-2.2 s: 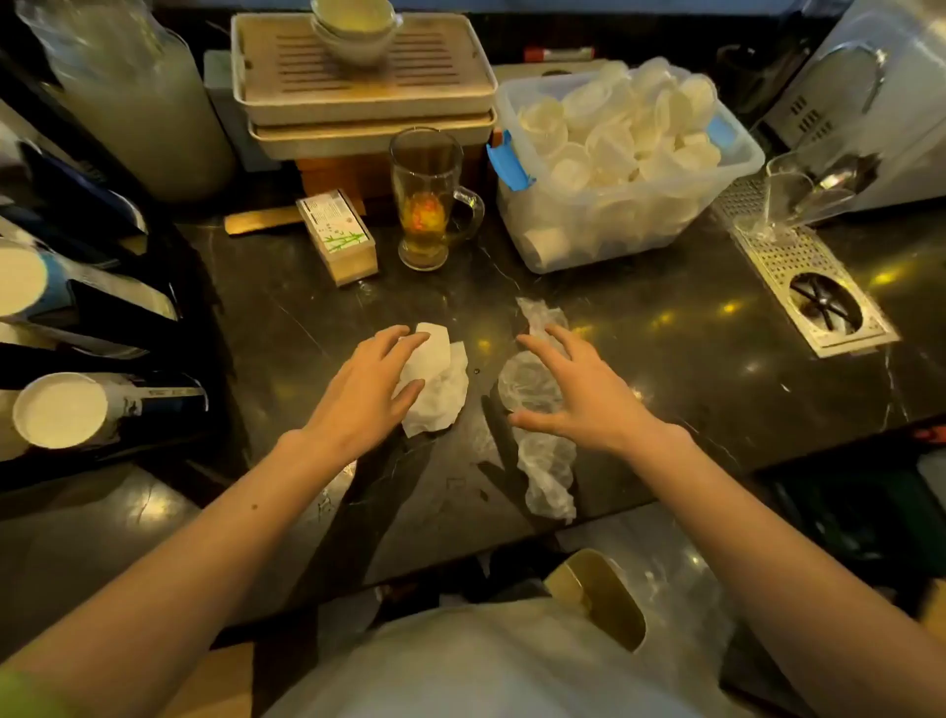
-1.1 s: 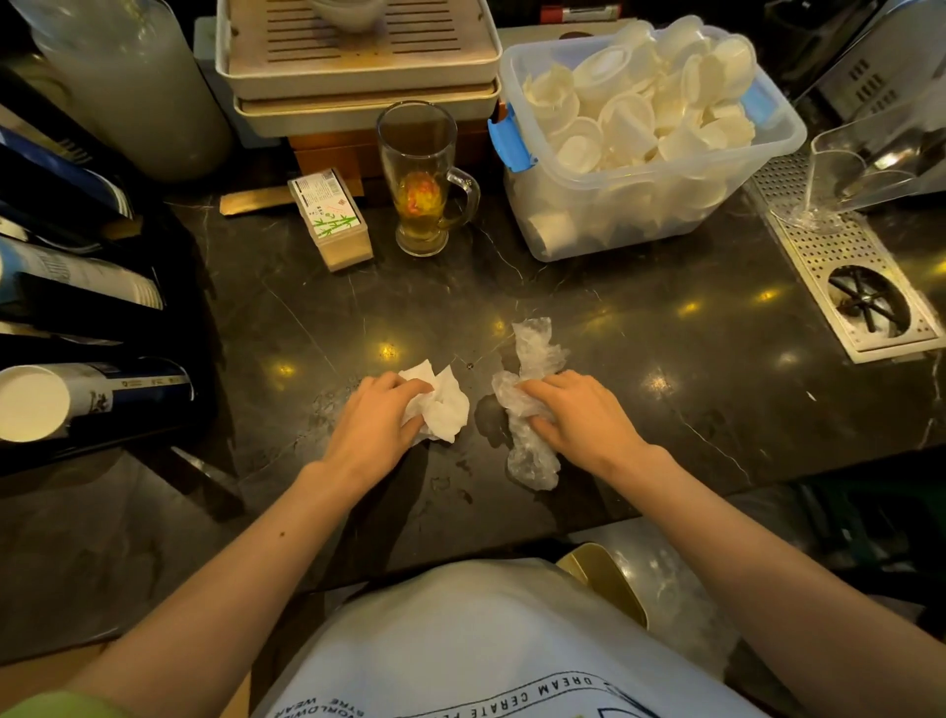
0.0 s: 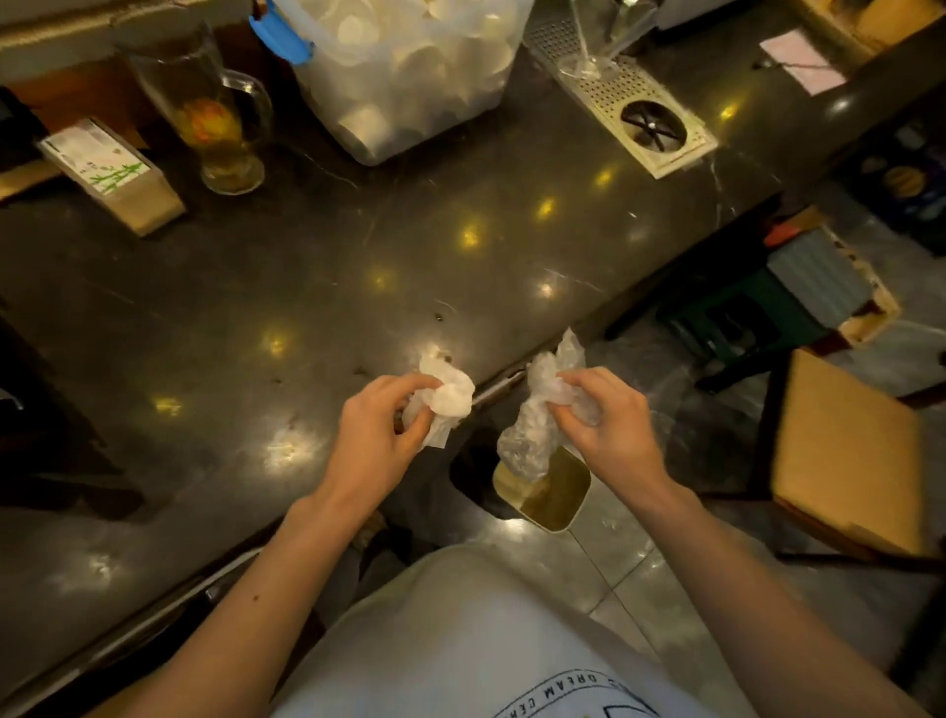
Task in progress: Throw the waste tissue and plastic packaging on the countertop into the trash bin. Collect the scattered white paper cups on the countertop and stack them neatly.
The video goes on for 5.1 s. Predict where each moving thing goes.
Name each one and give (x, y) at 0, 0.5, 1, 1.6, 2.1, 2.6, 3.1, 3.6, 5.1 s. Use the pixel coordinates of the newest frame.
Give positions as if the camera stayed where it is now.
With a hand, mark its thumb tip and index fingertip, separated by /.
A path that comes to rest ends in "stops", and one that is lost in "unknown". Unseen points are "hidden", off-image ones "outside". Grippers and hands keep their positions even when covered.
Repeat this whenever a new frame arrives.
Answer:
crumpled white tissue: (443, 395) (634, 525) (601, 477) (548, 462) (532, 468) (527, 470) (542, 461) (542, 461) hidden
clear plastic packaging: (540, 407) (715, 558) (659, 522) (585, 488) (562, 482) (546, 483) (559, 476) (559, 476) hidden
left hand: (430, 407)/(438, 380) (625, 531)/(624, 492) (590, 480)/(590, 459) (544, 465)/(537, 456) (526, 470)/(520, 461) (518, 472)/(518, 464) (532, 472)/(530, 463) (569, 466)/(563, 457) outside
right hand: (552, 402)/(554, 380) (710, 553)/(712, 531) (658, 524)/(661, 508) (585, 488)/(590, 478) (557, 480)/(561, 468) (545, 487)/(551, 469) (554, 485)/(561, 469) (591, 480)/(596, 469) outside

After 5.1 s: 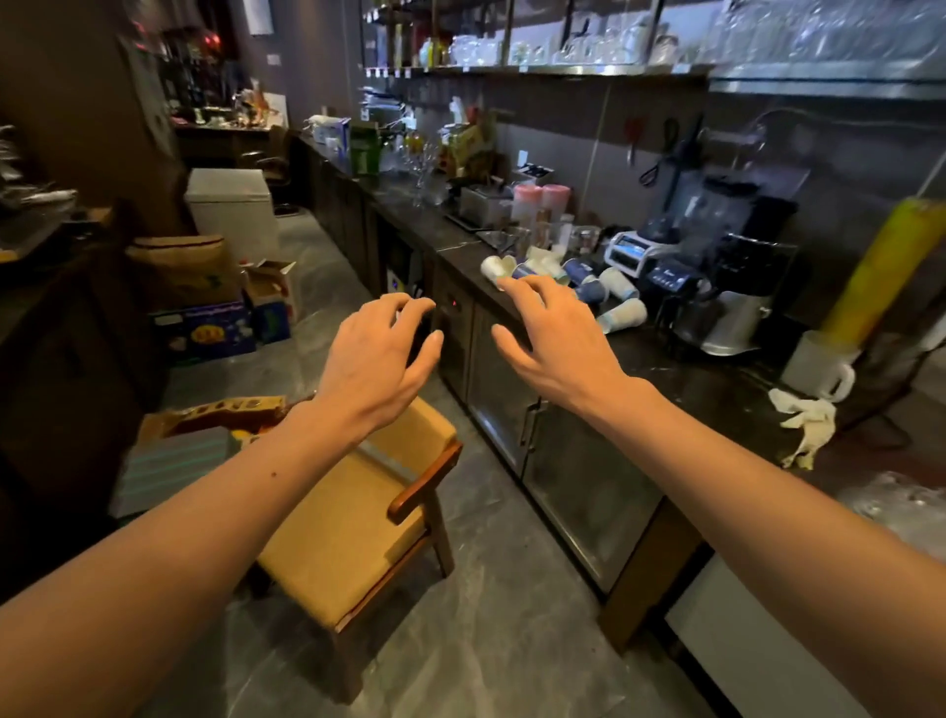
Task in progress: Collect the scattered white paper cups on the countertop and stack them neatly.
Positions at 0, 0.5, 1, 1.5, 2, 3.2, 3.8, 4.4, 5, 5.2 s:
white paper cup with blue base: (622, 315) (622, 315) (622, 315) (622, 315) (619, 318) (601, 309) (523, 279) (525, 295) (517, 294) (513, 294)
white printed paper cup: hidden (547, 299) (547, 299) (547, 299) (547, 299) (547, 299) (545, 298) (559, 266) (532, 260) (523, 274)
left hand: (439, 332)/(428, 305) (508, 277)/(502, 262) (520, 264)/(518, 255) (551, 264)/(548, 261) (585, 277)/(588, 275) (596, 283)/(596, 275) (524, 258)/(523, 248) (515, 279)/(518, 263) (516, 270)/(516, 258) (517, 264)/(515, 254)
right hand: (502, 325)/(509, 280) (548, 272)/(556, 244) (544, 269)/(551, 253) (572, 271)/(577, 260) (603, 285)/(615, 281) (604, 290)/(611, 282) (537, 288)/(551, 277) (548, 249)/(572, 242) (523, 252)/(538, 238) (523, 266)/(531, 252)

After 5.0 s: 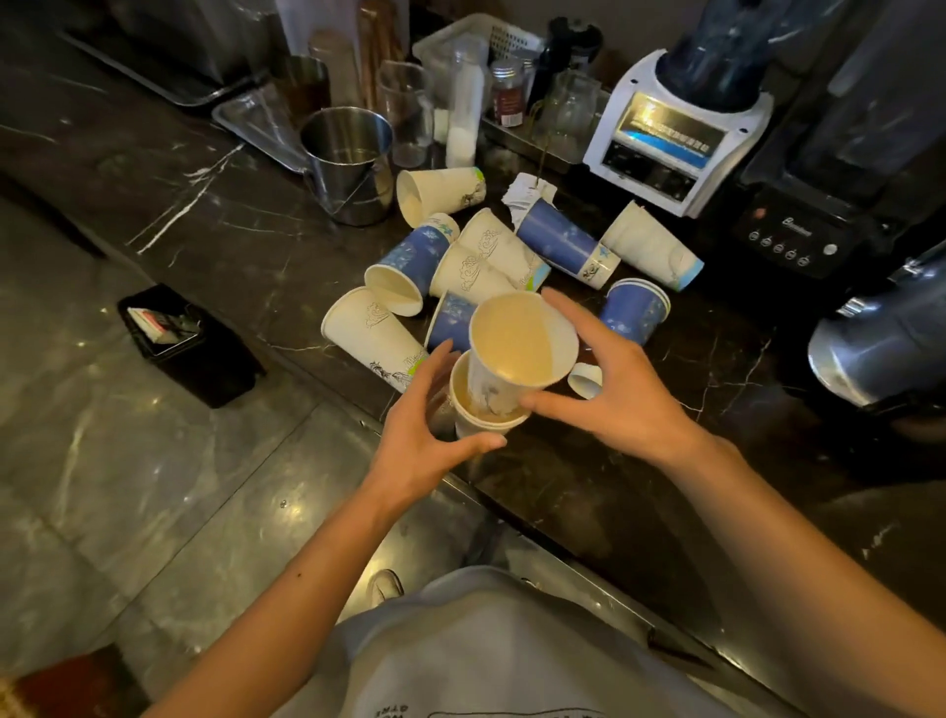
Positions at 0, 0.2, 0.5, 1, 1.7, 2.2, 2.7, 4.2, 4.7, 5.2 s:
white paper cup with blue base: (476, 412) (472, 425) (467, 427) (444, 451) (446, 447) (408, 408) (405, 417) (339, 329) (335, 321) (330, 321)
white printed paper cup: (516, 352) (489, 383) (486, 392) (436, 400) (447, 396) hidden hidden hidden hidden hidden
white paper cup with green base: (374, 338) (374, 338) (374, 338) (366, 334) (349, 282) (428, 321) (410, 369) (344, 283) (321, 288) hidden
white paper cup with green base: (473, 277) (473, 277) (473, 277) (473, 277) (473, 277) (473, 277) (473, 277) (477, 210) (334, 214) (329, 269)
left hand: (501, 437)/(455, 347) (501, 429)/(452, 344) (501, 434)/(461, 354) (467, 442)/(408, 369) (467, 437)/(404, 374) (437, 419)/(383, 351) (420, 416)/(365, 339) (336, 305)/(311, 241) (318, 301)/(305, 238) (321, 298)/(300, 227)
right hand: (520, 402)/(536, 299) (518, 420)/(510, 332) (527, 419)/(499, 348) (361, 329)/(372, 285) (353, 319)/(360, 209) (444, 385)/(437, 290) (445, 380)/(426, 331) (457, 207)/(503, 147) (334, 228)/(367, 159) (371, 266)/(376, 214)

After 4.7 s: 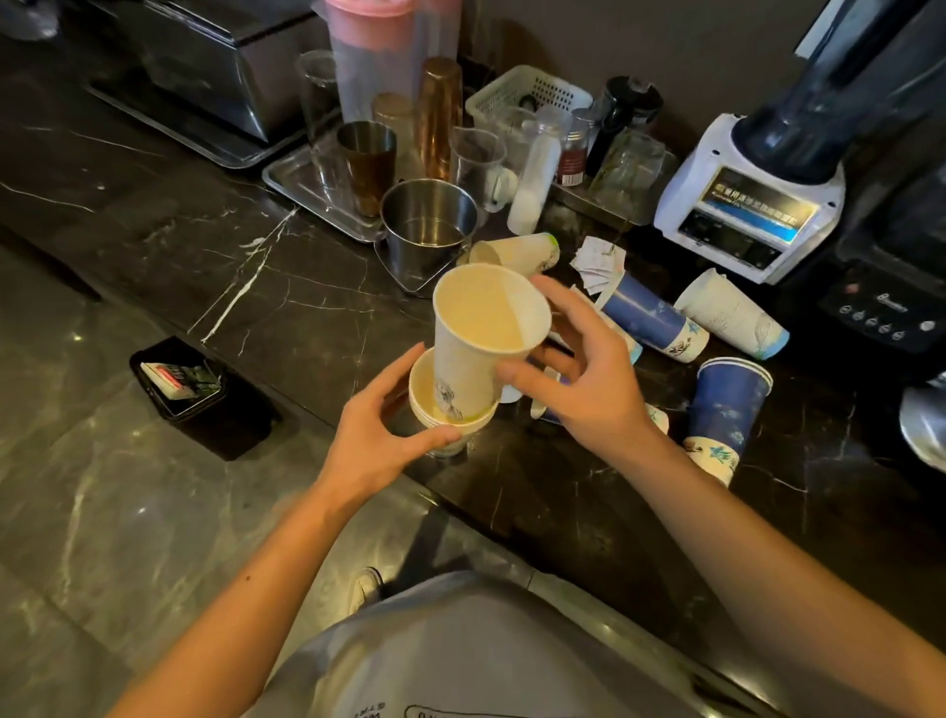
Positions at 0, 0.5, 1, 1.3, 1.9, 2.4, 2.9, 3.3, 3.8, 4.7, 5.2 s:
white paper cup with green base: (482, 338) (457, 382) (456, 382) (458, 383) (425, 387) hidden hidden hidden hidden hidden hidden
white paper cup with green base: (613, 335) (613, 335) (572, 325) (584, 306) (483, 323) (457, 379) (460, 381) (458, 381) (459, 380) hidden hidden
white paper cup with green base: (514, 255) (514, 255) (514, 255) (514, 255) (514, 255) (514, 255) (506, 265) (496, 264) (537, 217) (463, 379) (449, 384)
left hand: (462, 430)/(424, 347) (466, 427)/(424, 340) (462, 420)/(426, 346) (464, 419)/(428, 346) (466, 419)/(422, 343) (468, 420)/(414, 335) (469, 418)/(426, 342) (468, 419)/(423, 344) (470, 419)/(423, 344) (477, 426)/(419, 328) (483, 414)/(434, 331)
right hand: (501, 365)/(527, 284) (508, 383)/(504, 322) (558, 336)/(579, 280) (570, 311)/(604, 246) (498, 376)/(518, 267) (487, 419)/(480, 334) (505, 286)/(500, 235) (505, 281)/(492, 245) (532, 247)/(556, 181) (487, 417)/(481, 328) (555, 373)/(558, 306)

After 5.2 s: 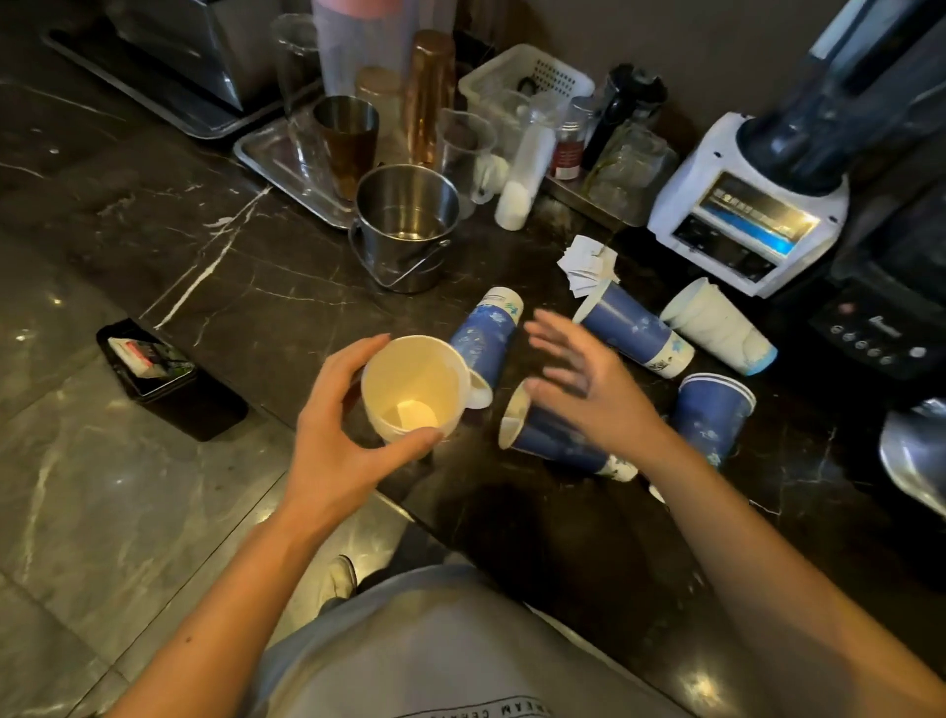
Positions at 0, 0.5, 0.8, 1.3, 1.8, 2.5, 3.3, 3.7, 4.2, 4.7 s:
white paper cup with blue base: hidden (422, 448) (429, 442) (430, 448) (438, 449) (481, 455) (473, 457) (435, 433) (384, 400) (348, 374)
white paper cup with green base: (415, 389) (446, 385) (451, 382) (450, 394) (465, 398) (525, 399) (484, 403) hidden hidden hidden
white paper cup with blue base: (718, 326) (692, 308) (695, 308) (696, 315) (691, 310) (689, 286) (561, 349) (488, 403) (383, 316) (343, 287)
left hand: (439, 435)/(392, 340) (445, 430)/(383, 337) (449, 427)/(379, 342) (452, 427)/(384, 339) (465, 440)/(392, 340) (511, 441)/(457, 341) (513, 451)/(456, 333) (502, 446)/(443, 328) (395, 370)/(352, 276) (346, 337)/(321, 255)
right hand: (524, 390)/(532, 316) (688, 325)/(715, 289) (683, 334)/(720, 288) (686, 340)/(718, 295) (685, 341)/(715, 290) (658, 323)/(715, 250) (559, 401)/(598, 300) (515, 427)/(520, 349) (423, 339)/(429, 290) (379, 315)/(392, 275)

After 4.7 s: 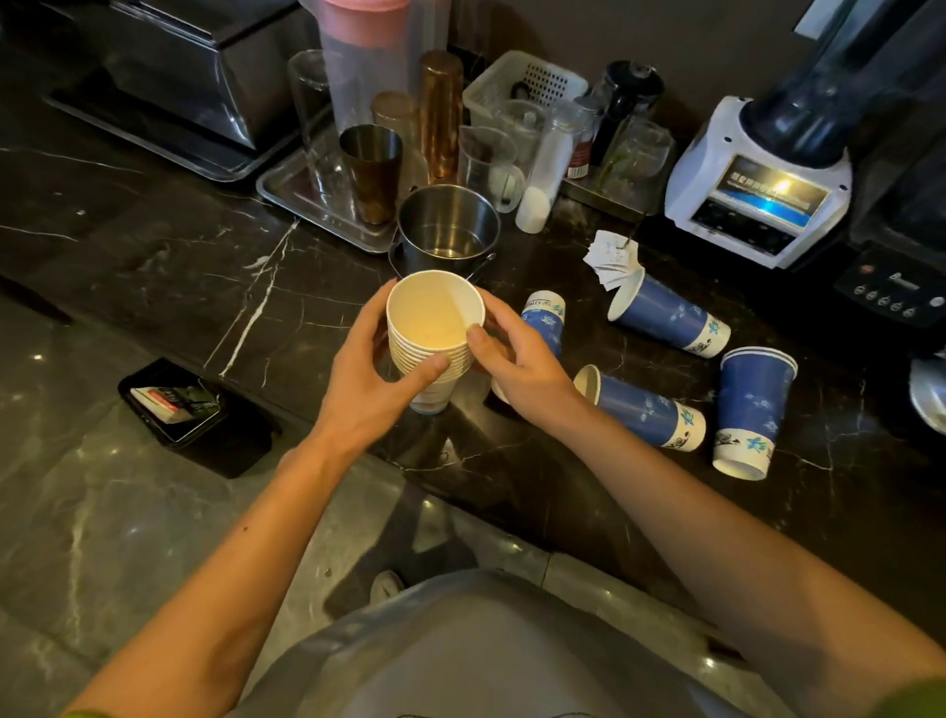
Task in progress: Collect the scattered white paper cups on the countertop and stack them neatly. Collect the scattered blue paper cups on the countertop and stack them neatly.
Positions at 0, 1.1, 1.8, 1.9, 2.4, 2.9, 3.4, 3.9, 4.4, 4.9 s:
white paper cup with blue base: (432, 394) (459, 380) stops
blue paper cup: (640, 410) (641, 411) (658, 366) (655, 370) (662, 368) (654, 385) (664, 394) (667, 395) stops
blue paper cup with double rim: (752, 410) (752, 410) (758, 402) (750, 402) (838, 333) (717, 313) (684, 354) (681, 356) (690, 356) (678, 377)
blue paper cup: (667, 314) (667, 314) (667, 314) (667, 314) (667, 314) (667, 314) (667, 314) (649, 300) (759, 261) (691, 326)
left hand: (451, 361)/(402, 285) (639, 419)/(608, 421) (685, 400)/(634, 338) (678, 400)/(630, 337) (668, 409)/(646, 332) (670, 412)/(660, 333) (694, 395)/(658, 308) (683, 394)/(657, 318) (693, 395)/(662, 316) (693, 398)/(646, 286)
right hand: (468, 335)/(467, 295) (652, 432)/(650, 384) (747, 398)/(788, 404) (736, 405)/(763, 413) (787, 376)/(842, 338) (693, 376)/(745, 321) (718, 378)/(716, 340) (650, 318)/(672, 263) (754, 277)/(792, 233) (715, 368)/(723, 311)

